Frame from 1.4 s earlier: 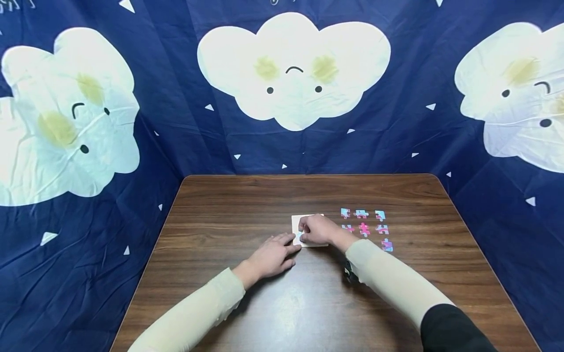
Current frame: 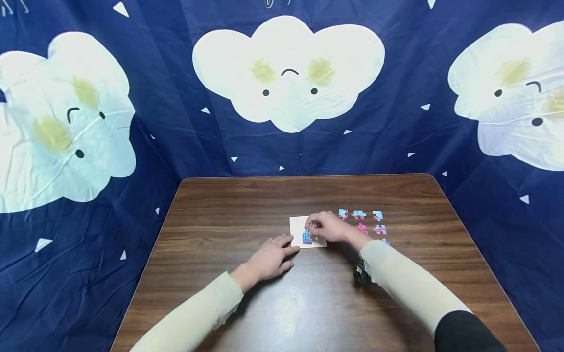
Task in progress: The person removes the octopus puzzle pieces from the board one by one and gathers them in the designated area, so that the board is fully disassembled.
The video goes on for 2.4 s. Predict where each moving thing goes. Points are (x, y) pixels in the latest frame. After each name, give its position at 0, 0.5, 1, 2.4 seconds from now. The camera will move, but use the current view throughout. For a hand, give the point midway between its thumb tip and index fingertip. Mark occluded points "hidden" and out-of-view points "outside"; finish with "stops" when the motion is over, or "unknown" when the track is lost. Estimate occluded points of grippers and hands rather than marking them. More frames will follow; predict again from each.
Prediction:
blue puzzle piece: (307, 238) (323, 234) (338, 237) (347, 244)
right hand: (302, 232) (318, 229) (333, 232) (342, 238)

